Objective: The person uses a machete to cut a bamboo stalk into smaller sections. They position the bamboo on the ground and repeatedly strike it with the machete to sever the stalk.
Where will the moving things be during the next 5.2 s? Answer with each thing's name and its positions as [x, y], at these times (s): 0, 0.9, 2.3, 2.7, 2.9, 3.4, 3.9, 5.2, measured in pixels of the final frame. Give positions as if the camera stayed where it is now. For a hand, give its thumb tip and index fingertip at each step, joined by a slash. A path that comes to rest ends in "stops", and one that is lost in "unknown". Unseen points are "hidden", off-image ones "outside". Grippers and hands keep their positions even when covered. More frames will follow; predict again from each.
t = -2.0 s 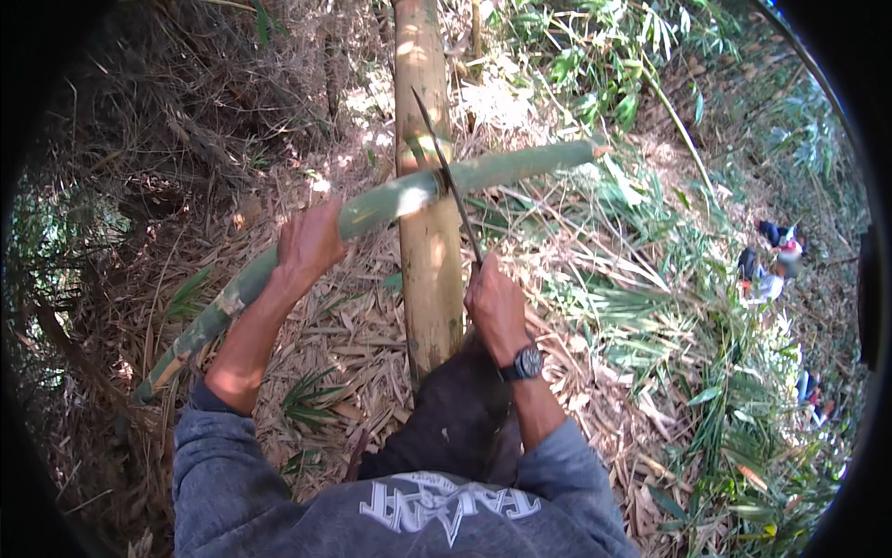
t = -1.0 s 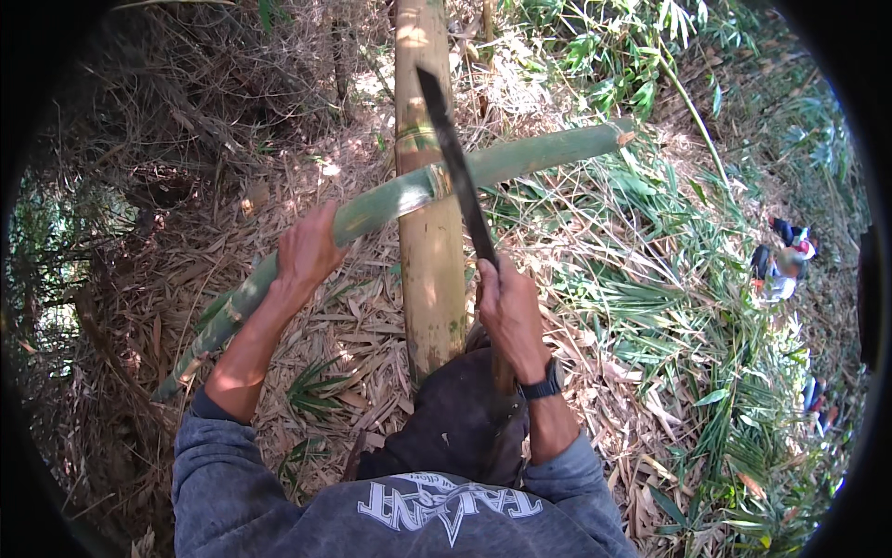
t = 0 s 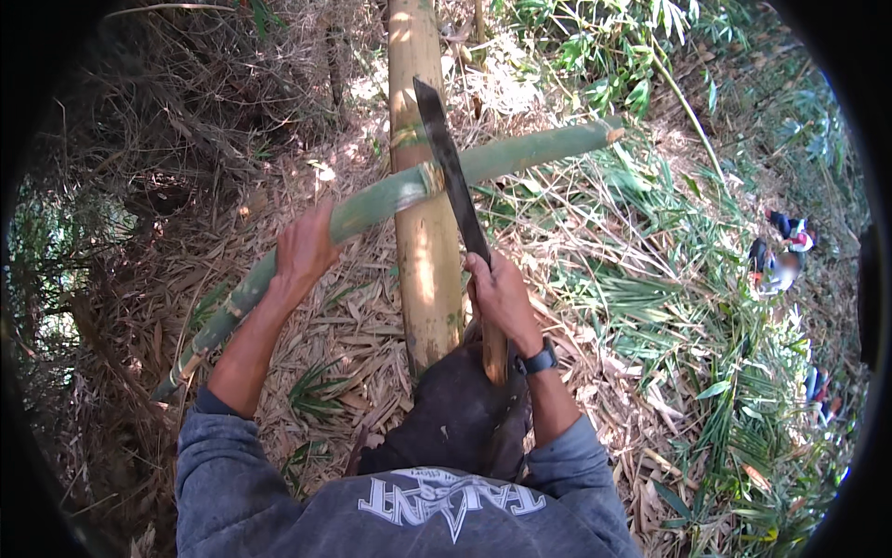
machete with wooden handle: [461, 204] [477, 159] [453, 201] [531, 137] [460, 193] [456, 194] [457, 193] [470, 193]
right hand: [472, 260]/[476, 273] [464, 256]/[475, 260] [474, 254]/[482, 262] [501, 234]/[496, 234] [476, 246]/[481, 251] [473, 252]/[478, 261] [472, 250]/[482, 255] [484, 264]/[491, 267]

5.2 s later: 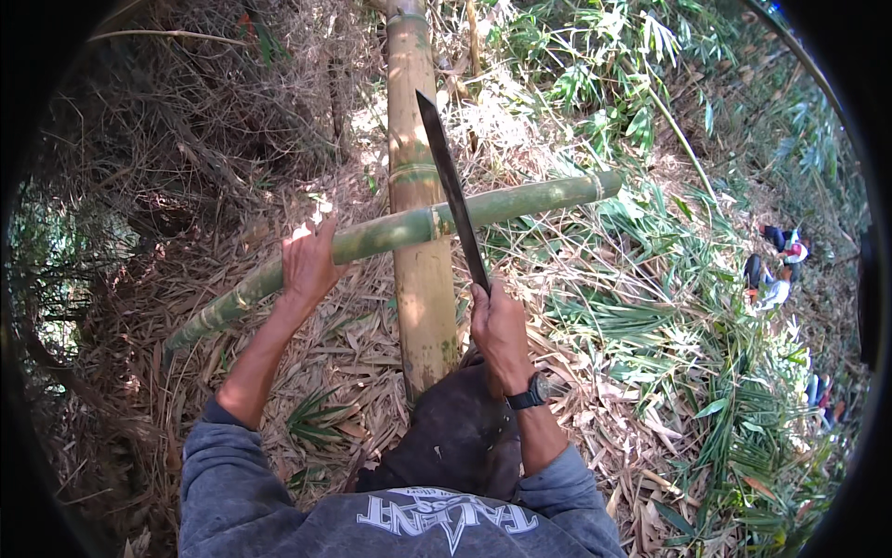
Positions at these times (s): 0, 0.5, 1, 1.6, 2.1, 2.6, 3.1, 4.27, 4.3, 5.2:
machete with wooden handle: [463, 223] [458, 219] [477, 166] [455, 195] [458, 225] [455, 225] [456, 225] [452, 226] [459, 229] [452, 223]
right hand: [477, 289]/[483, 292] [476, 286]/[480, 283] [478, 260]/[482, 255] [472, 269]/[479, 266] [478, 277]/[485, 279] [474, 277]/[480, 282] [473, 277]/[478, 285] [471, 280]/[482, 286] [472, 282]/[483, 287] [465, 284]/[470, 290]

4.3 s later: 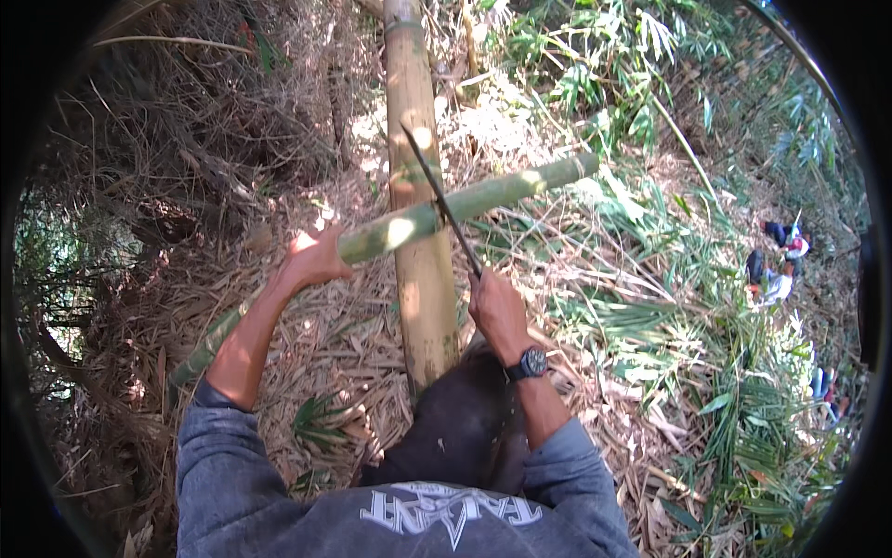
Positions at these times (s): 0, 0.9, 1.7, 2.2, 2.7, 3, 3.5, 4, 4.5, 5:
machete with wooden handle: [454, 226] [447, 221] [446, 220] [440, 217] [448, 221] [501, 155] [458, 183] [445, 211] [448, 225] [466, 210]
right hand: [468, 277]/[479, 282] [462, 280]/[467, 286] [467, 271]/[475, 275] [465, 272]/[475, 277] [470, 273]/[479, 277] [485, 245]/[484, 250] [473, 258]/[478, 260] [464, 270]/[474, 273] [468, 275]/[479, 279] [480, 284]/[485, 280]

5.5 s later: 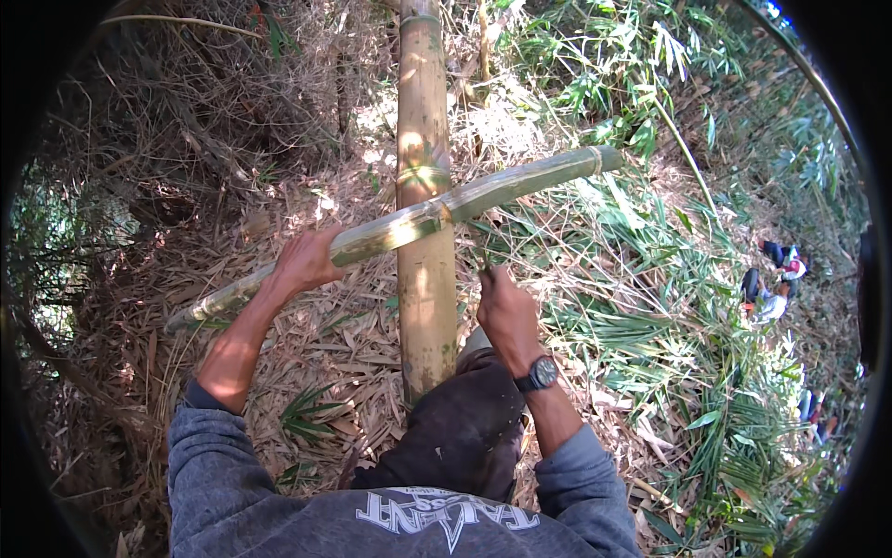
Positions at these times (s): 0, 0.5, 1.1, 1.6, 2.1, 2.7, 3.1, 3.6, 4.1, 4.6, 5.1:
green bamboo stalk: [386, 233] [386, 227] [384, 239] [389, 234] [390, 238] [391, 234] [390, 232] [380, 232] [383, 232] [388, 232] [379, 216]
machete with wooden handle: [478, 234] [461, 235] [458, 241] [554, 169] [463, 238] [556, 180] [464, 229] [457, 232] [550, 172] [454, 226] [455, 216]
right hand: [486, 278]/[494, 276] [483, 280]/[491, 283] [484, 286]/[495, 289] [505, 263]/[502, 261] [486, 287]/[495, 290] [501, 267]/[500, 265] [482, 274]/[494, 282] [481, 275]/[489, 277] [495, 262]/[494, 258] [471, 278]/[475, 280] [467, 267]/[469, 277]

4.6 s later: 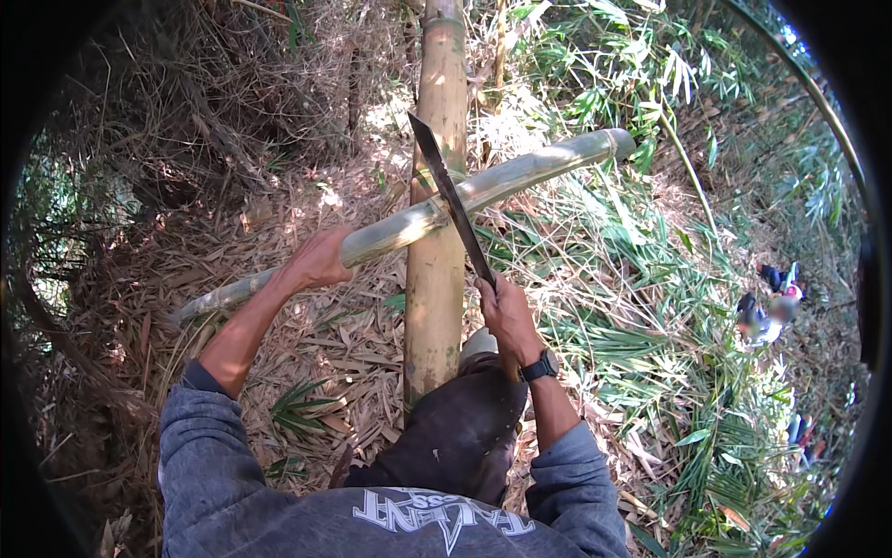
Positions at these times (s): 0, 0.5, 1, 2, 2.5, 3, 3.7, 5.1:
green bamboo stalk: [396, 230] [388, 214] [388, 216] [386, 219] [382, 223] [384, 234] [391, 226] [380, 232]
machete with wooden handle: [464, 229] [465, 219] [466, 216] [473, 221] [486, 180] [479, 233] [477, 219] [501, 179]
left hand: [347, 273]/[353, 235] [339, 255]/[355, 222] [340, 252]/[352, 225] [346, 261]/[356, 225] [344, 263]/[351, 217] [341, 260]/[349, 223] [348, 251]/[349, 232] [348, 273]/[356, 234]
right hand: [478, 281]/[481, 283] [474, 271]/[475, 280] [476, 263]/[481, 272] [492, 271]/[504, 275] [495, 263]/[501, 266] [498, 291]/[497, 302] [494, 265]/[500, 268] [507, 269]/[509, 263]

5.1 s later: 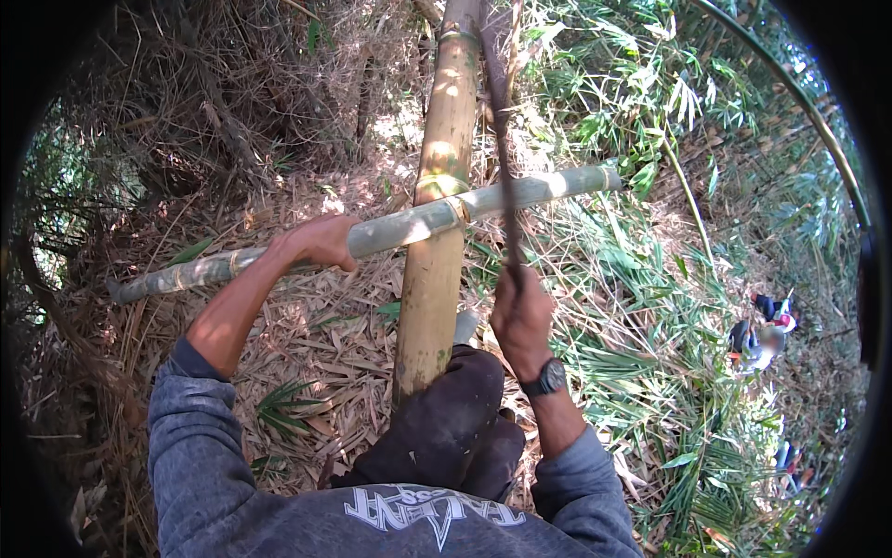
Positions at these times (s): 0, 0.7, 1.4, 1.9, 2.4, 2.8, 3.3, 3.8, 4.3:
green bamboo stalk: [385, 233] [389, 236] [381, 236] [383, 234] [386, 239] [391, 238] [450, 274] [574, 405] [533, 505]
machete with wooden handle: [507, 188] [482, 244] [525, 191] [520, 197] [472, 234] [524, 229] [646, 387] [540, 541] outside
left hand: [350, 270]/[361, 233] [359, 272]/[370, 233] [340, 247]/[345, 236] [344, 261]/[346, 238] [349, 262]/[349, 236] [341, 248]/[351, 231] [407, 304]/[422, 271] [526, 434]/[534, 391] [516, 514]/[543, 492]
right hand: [506, 276]/[509, 270] [500, 283]/[508, 289] [521, 264]/[516, 262] [517, 260]/[514, 268] [484, 275]/[490, 290] [535, 291]/[533, 293] [608, 435]/[597, 434] [523, 546]/[514, 548] outside

